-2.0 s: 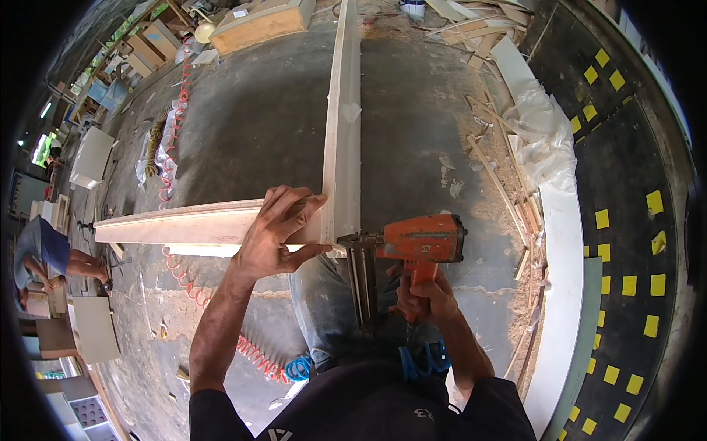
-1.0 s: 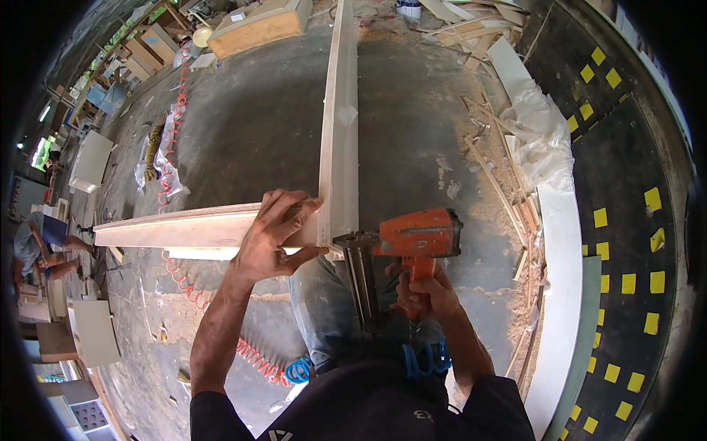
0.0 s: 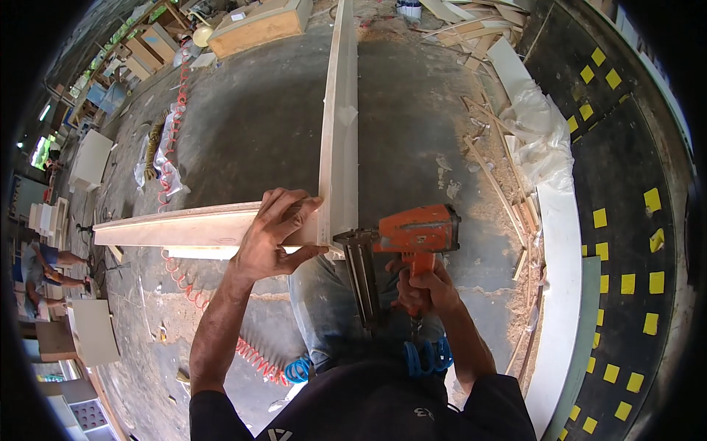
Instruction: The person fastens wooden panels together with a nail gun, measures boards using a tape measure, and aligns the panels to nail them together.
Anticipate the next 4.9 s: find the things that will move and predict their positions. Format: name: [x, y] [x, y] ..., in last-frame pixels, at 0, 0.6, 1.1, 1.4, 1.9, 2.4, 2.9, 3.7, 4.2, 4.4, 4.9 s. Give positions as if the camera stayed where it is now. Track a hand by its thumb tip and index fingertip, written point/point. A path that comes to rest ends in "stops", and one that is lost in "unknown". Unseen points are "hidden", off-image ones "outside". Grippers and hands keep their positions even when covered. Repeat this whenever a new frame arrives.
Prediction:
orange pneumatic nail gun: [407, 244] [407, 241] [409, 241] [423, 224] [414, 220] [412, 217] [412, 216] [412, 216] [469, 204] [460, 217] [434, 236]
right hand: [413, 279]/[393, 267] [413, 278]/[393, 263] [413, 275]/[395, 263] [425, 254]/[404, 242] [418, 249]/[395, 238] [416, 249]/[394, 239] [415, 250]/[395, 240] [415, 248]/[393, 240] [469, 222]/[470, 218] [465, 232]/[475, 228] [436, 247]/[445, 236]

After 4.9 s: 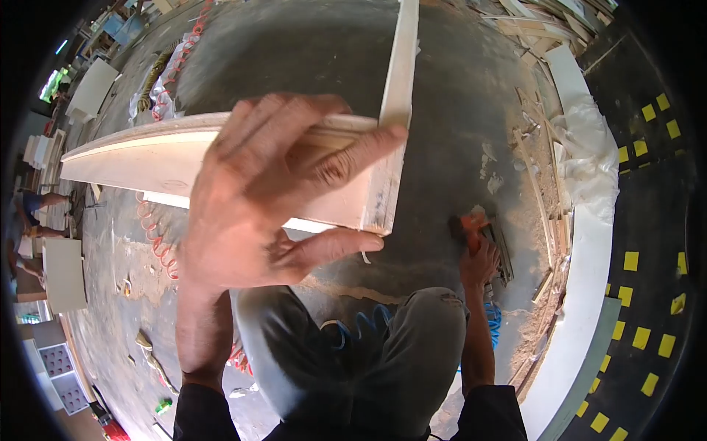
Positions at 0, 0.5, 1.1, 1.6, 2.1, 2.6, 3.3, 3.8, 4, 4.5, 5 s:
left hand: [360, 253]/[377, 130] [355, 231]/[381, 124] [377, 233]/[400, 118] [362, 238]/[398, 115] [355, 235]/[396, 121] [366, 230]/[414, 131] [359, 253]/[393, 195] [351, 249]/[353, 235] [354, 247]/[357, 237] stops
right hand: [466, 247]/[479, 237] [362, 245]/[374, 229] [363, 243]/[372, 232] [363, 242]/[371, 231] [362, 243]/[371, 232] [364, 242]/[371, 231] [366, 242]/[371, 234] [373, 241]/[372, 232] stops

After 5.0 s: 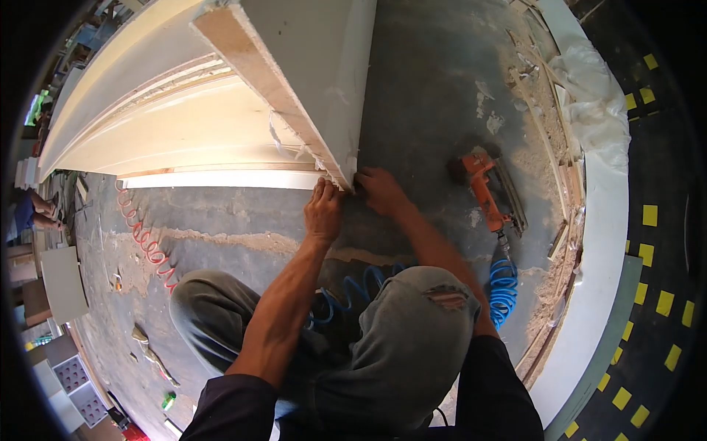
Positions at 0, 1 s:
right hand: [362, 192]/[357, 183] [477, 203]/[494, 187]

